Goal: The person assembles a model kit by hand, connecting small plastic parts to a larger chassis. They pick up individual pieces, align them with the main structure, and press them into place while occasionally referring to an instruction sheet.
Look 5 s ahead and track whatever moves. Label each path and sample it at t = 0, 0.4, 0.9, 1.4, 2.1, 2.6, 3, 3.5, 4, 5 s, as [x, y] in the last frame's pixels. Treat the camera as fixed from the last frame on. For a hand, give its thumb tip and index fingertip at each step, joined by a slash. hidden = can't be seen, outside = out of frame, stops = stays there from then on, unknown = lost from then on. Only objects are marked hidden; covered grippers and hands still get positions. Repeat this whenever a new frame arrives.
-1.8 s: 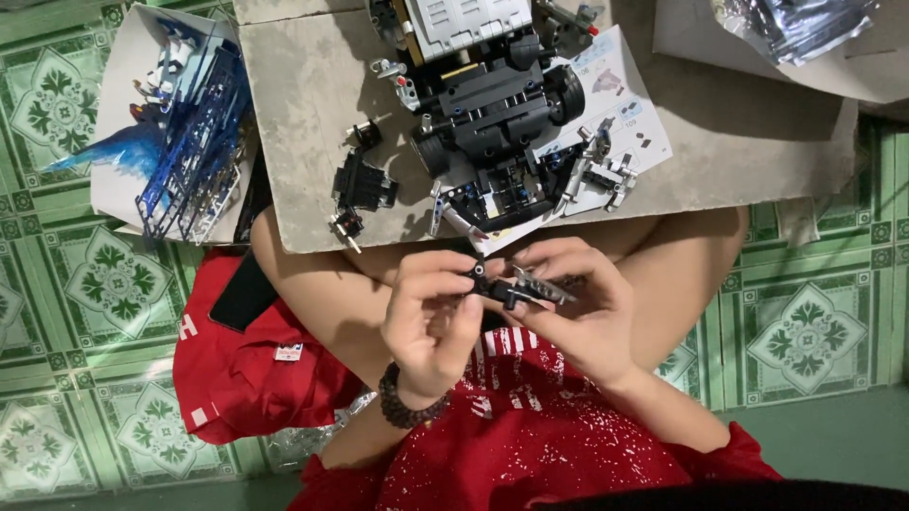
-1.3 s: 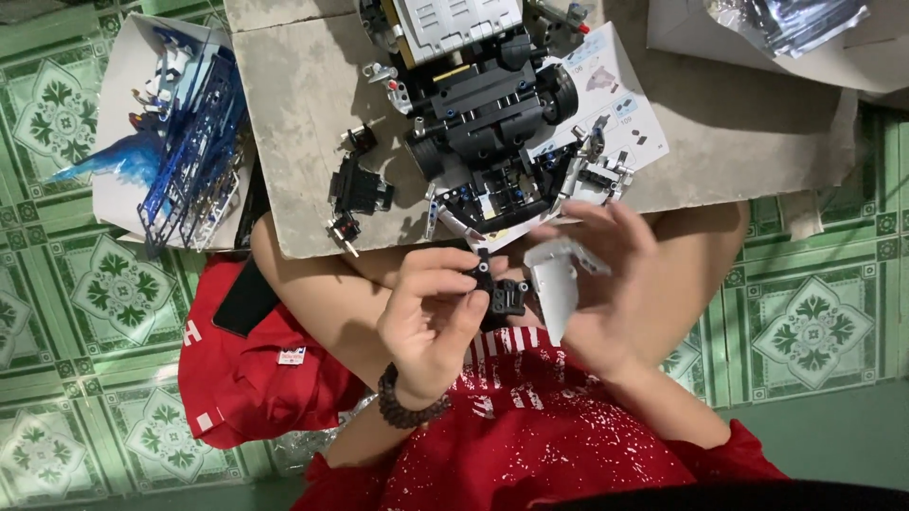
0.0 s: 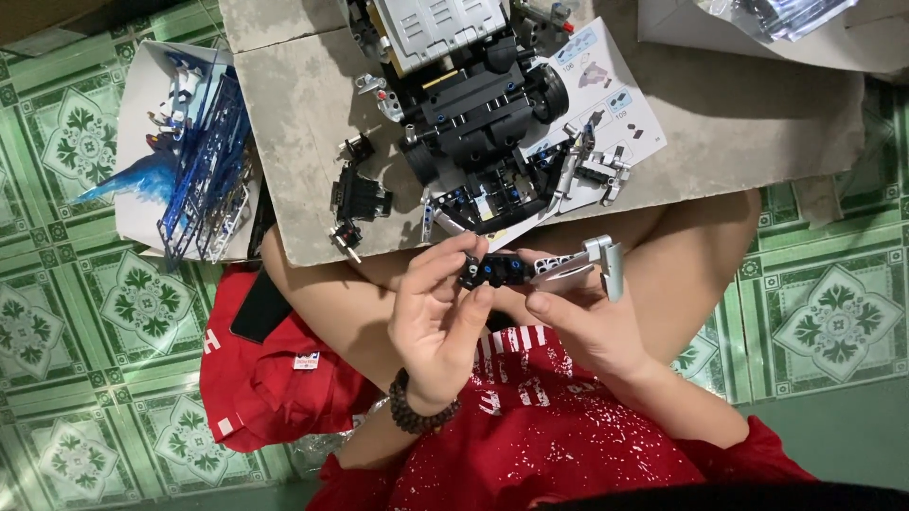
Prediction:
silver panel with black connector block: [545, 270] [545, 282] [541, 297] [540, 274] [536, 286] [550, 289] [557, 293] [572, 307] [569, 310] [556, 269]
left hand: [485, 288]/[464, 255] [479, 289]/[472, 277] [488, 297]/[446, 235] [442, 286]/[457, 218] [470, 305]/[472, 267] [502, 320]/[512, 294] [512, 323]/[521, 292] [521, 347]/[533, 334] [521, 341]/[530, 310] [525, 304]/[527, 285]
right hand: [530, 310]/[529, 273] [514, 317]/[515, 273] [494, 336]/[503, 275] [522, 310]/[531, 258] [571, 278]/[523, 251] [620, 269]/[534, 262] [537, 339]/[530, 275] [567, 340]/[537, 308] [562, 350]/[530, 309] [537, 298]/[529, 285]

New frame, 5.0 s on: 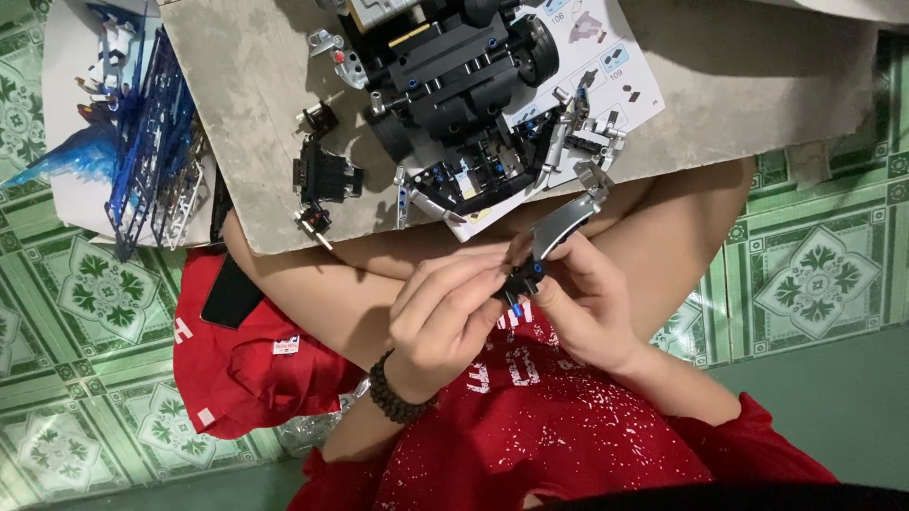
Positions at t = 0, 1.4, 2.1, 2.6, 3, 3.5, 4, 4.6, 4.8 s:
silver panel with black connector block: [545, 247] [532, 225] [418, 360] [434, 335] [444, 334] [449, 313] [470, 292] [474, 275] [476, 271]
black subassembly with white bars: [325, 175] [313, 178] [344, 249] [422, 289] [421, 269] [416, 263] [434, 283] [443, 267] [447, 264]
left hand: [511, 290]/[514, 267] [316, 189]/[292, 171] [339, 266]/[317, 217] [409, 306]/[412, 256] [409, 290]/[398, 229] [406, 285]/[381, 228] [440, 289]/[407, 237] [435, 280]/[425, 241] [442, 279]/[434, 238]
right hand: [524, 279]/[515, 264] [541, 244]/[533, 220] [480, 342]/[454, 307] [486, 331]/[485, 257] [483, 332]/[480, 289] [476, 317]/[473, 278] [466, 296]/[468, 275] [473, 276]/[476, 260] [473, 274]/[476, 260]

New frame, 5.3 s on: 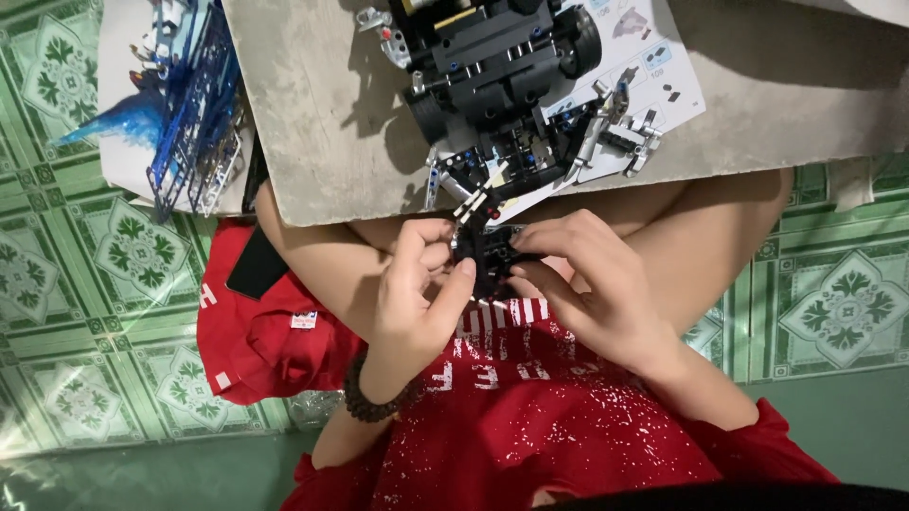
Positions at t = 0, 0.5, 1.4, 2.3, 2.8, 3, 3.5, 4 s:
silver panel with black connector block: [504, 253] [523, 249] [527, 274] [558, 300] [553, 258] [555, 258] [561, 258] [565, 256]
black subassembly with white bars: [474, 248] [483, 250] [476, 260] [494, 275] [490, 261] [488, 261] [491, 260] [493, 255]
left hand: [469, 260]/[463, 234] [476, 264]/[469, 231] [454, 266]/[442, 230] [481, 286]/[475, 238] [469, 272]/[459, 228] [468, 274]/[457, 232] [472, 274]/[462, 227] [510, 296]/[467, 213]
right hand: [516, 258]/[513, 245] [526, 248]/[538, 217] [542, 290]/[531, 281] [580, 281]/[569, 295] [547, 270]/[543, 247] [549, 268]/[545, 252] [555, 268]/[553, 248] [563, 270]/[558, 250]

